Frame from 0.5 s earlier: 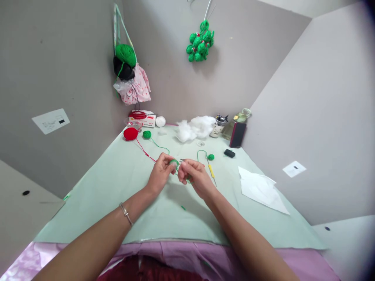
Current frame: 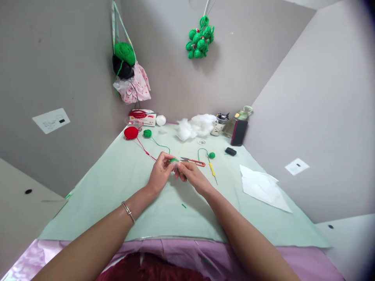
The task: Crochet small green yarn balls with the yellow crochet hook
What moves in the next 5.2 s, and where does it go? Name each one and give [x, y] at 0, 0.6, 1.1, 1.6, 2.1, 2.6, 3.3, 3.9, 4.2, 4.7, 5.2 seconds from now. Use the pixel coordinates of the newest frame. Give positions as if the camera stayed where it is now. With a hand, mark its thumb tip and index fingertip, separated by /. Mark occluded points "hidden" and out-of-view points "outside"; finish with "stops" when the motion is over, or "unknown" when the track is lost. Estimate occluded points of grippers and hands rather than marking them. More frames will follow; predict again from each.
right hand: [175, 162]/[177, 173] [175, 165]/[179, 175] [174, 164]/[181, 174] [174, 170]/[176, 178] [177, 166]/[179, 174] [176, 166]/[180, 175] [176, 166]/[177, 175] [175, 168]/[175, 175] [171, 172]/[172, 175] [176, 163]/[181, 173] [177, 166]/[180, 173]

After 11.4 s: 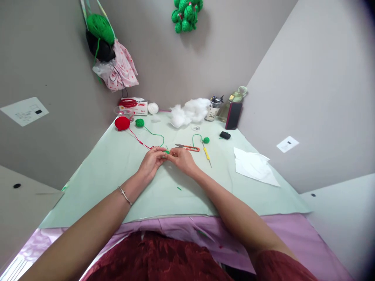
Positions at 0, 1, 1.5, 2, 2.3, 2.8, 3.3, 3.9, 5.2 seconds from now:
small green crocheted ball: [167, 153] [174, 154] [174, 152] [170, 151] [169, 151] [166, 151] [168, 159] [176, 153] [186, 150]
right hand: [166, 155]/[172, 161] [177, 149]/[185, 157] [176, 150]/[182, 157] [171, 150]/[179, 158] [170, 154]/[177, 161] [168, 160]/[164, 162] [170, 150]/[173, 158] [177, 142]/[180, 150] unknown

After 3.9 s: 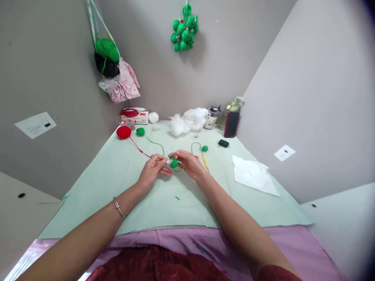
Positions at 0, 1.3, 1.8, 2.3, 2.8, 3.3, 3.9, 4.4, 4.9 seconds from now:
small green crocheted ball: [174, 163] [183, 160] [185, 162] [183, 170] [166, 163] [169, 164] [164, 164] [127, 144] [133, 147]
yellow crochet hook: [206, 162] [206, 162] [206, 162] [206, 162] [205, 161] [205, 159] [195, 151] [202, 148] [250, 149]
left hand: [170, 159]/[165, 162] [188, 167]/[184, 160] [181, 166]/[187, 161] [183, 175]/[188, 172] [165, 166]/[166, 162] [171, 169]/[170, 162] [165, 158]/[167, 163] [121, 141]/[128, 141] [131, 141]/[135, 147]

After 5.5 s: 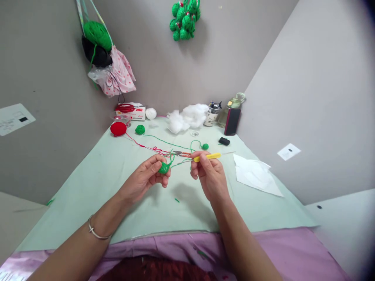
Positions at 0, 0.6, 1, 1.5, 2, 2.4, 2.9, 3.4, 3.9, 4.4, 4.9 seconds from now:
small green crocheted ball: [164, 169] [168, 172] [168, 168] [180, 170] [173, 181] [174, 185] [186, 177] [188, 176] [184, 177] [187, 182] [189, 187]
yellow crochet hook: [207, 157] [202, 161] [191, 181] [200, 178] [194, 188] [199, 190] [210, 186] [211, 186] [207, 188] [218, 185] [218, 191]
left hand: [165, 161]/[165, 166] [169, 165]/[169, 170] [178, 170]/[171, 168] [179, 172]/[187, 176] [153, 156]/[153, 170] [117, 140]/[113, 149] [177, 179]/[174, 167] [183, 181]/[181, 156] [187, 181]/[174, 147] [187, 186]/[182, 152] [189, 194]/[189, 151]
right hand: [200, 152]/[191, 159] [191, 159]/[184, 160] [176, 176]/[171, 169] [181, 175]/[183, 168] [174, 187]/[173, 184] [175, 193]/[180, 192] [187, 183]/[193, 181] [189, 181]/[195, 179] [186, 181]/[190, 179] [198, 175]/[193, 172] [198, 185]/[195, 180]

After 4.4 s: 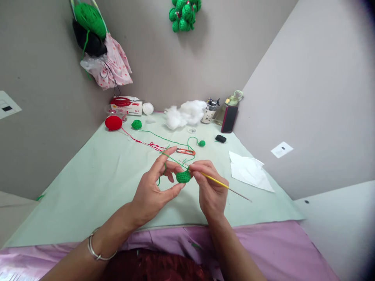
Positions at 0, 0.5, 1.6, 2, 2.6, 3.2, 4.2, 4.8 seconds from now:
small green crocheted ball: [183, 177] [185, 182] [184, 185] [184, 186] [182, 185] [180, 187] [183, 185] [177, 185]
yellow crochet hook: [214, 180] [214, 186] [224, 180] [215, 176] [215, 174] [216, 171] [196, 219] [224, 207]
left hand: [184, 182]/[179, 147] [185, 189]/[186, 147] [183, 191]/[183, 152] [180, 192]/[183, 151] [176, 190]/[184, 155] [175, 193]/[183, 153] [184, 188]/[179, 154] [181, 185]/[177, 154]
right hand: [194, 171]/[190, 167] [194, 180]/[191, 175] [210, 179]/[205, 178] [201, 176]/[194, 181] [203, 175]/[195, 176] [205, 174]/[197, 179] [188, 195]/[175, 195] [200, 194]/[193, 188]

